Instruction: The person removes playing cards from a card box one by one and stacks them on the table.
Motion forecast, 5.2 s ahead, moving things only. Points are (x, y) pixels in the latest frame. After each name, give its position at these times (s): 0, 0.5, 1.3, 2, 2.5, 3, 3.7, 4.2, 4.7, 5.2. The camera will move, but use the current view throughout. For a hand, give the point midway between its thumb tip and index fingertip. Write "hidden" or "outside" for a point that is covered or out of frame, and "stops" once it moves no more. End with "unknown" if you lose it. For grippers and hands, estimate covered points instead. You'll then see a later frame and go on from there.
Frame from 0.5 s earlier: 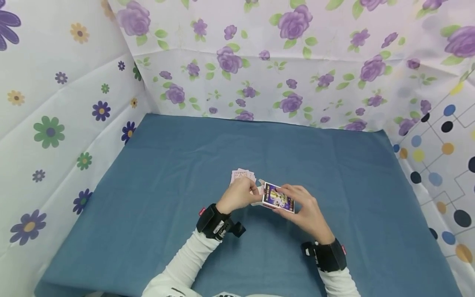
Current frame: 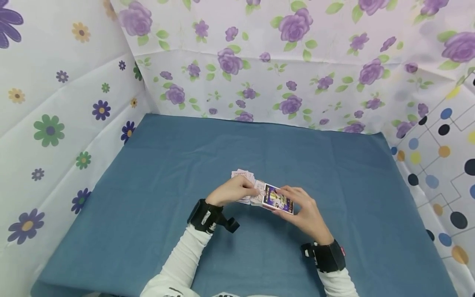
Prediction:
purple card box: (278, 199) (278, 199) (278, 199) (276, 200) (277, 199) (279, 198) (280, 198) (277, 202) (280, 211) (278, 201)
red-patterned playing card: (258, 192) (246, 178) (238, 185) hidden hidden hidden hidden hidden hidden hidden
red-patterned playing card: hidden hidden hidden hidden hidden (248, 183) (229, 187) (233, 184) (238, 185) (238, 185)
left hand: (252, 196) (235, 177) (229, 174) (255, 194) (257, 197) (236, 181) (228, 169) (230, 169) unknown

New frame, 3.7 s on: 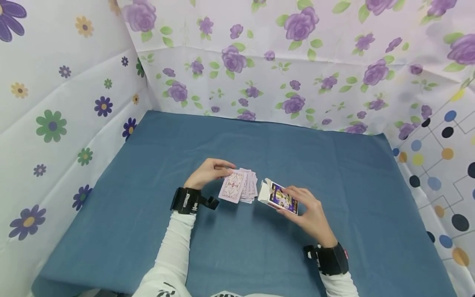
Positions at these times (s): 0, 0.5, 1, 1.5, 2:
purple card box: (283, 198) (280, 202) (283, 211) (281, 201) (282, 186)

